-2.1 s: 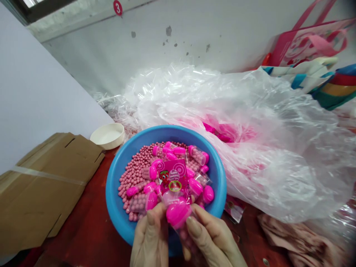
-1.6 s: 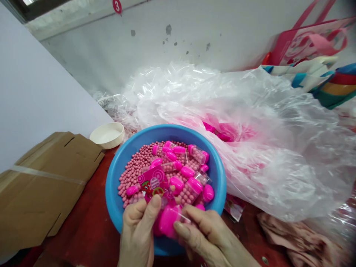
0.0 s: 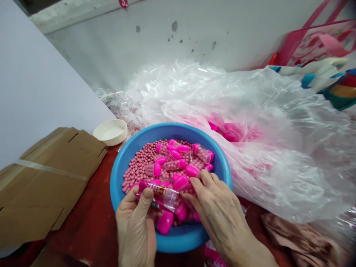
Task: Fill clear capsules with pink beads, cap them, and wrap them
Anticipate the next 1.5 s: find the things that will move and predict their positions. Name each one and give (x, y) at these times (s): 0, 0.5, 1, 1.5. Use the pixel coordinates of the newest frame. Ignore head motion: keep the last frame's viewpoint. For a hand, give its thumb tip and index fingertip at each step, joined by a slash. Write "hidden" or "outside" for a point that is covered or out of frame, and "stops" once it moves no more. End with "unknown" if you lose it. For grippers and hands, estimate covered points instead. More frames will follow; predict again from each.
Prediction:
pink printed wrapper: (158, 195) (149, 190) (156, 193) (166, 196)
bead-filled capsule with pink cap: (185, 188) (189, 193) (184, 208) (189, 208)
left hand: (152, 184)/(147, 187) (139, 182)/(138, 183) (147, 179)/(142, 181) (162, 185)/(155, 184)
right hand: (191, 191)/(190, 185) (191, 195)/(191, 199) (189, 203)/(186, 212) (193, 199)/(186, 198)

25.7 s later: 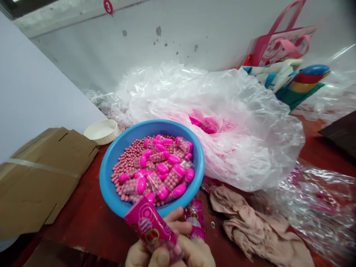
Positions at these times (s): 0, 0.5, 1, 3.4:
pink printed wrapper: (196, 231) (196, 231) (196, 231) (182, 238)
beige cloth rag: (257, 226) (257, 226) (252, 228) (269, 232)

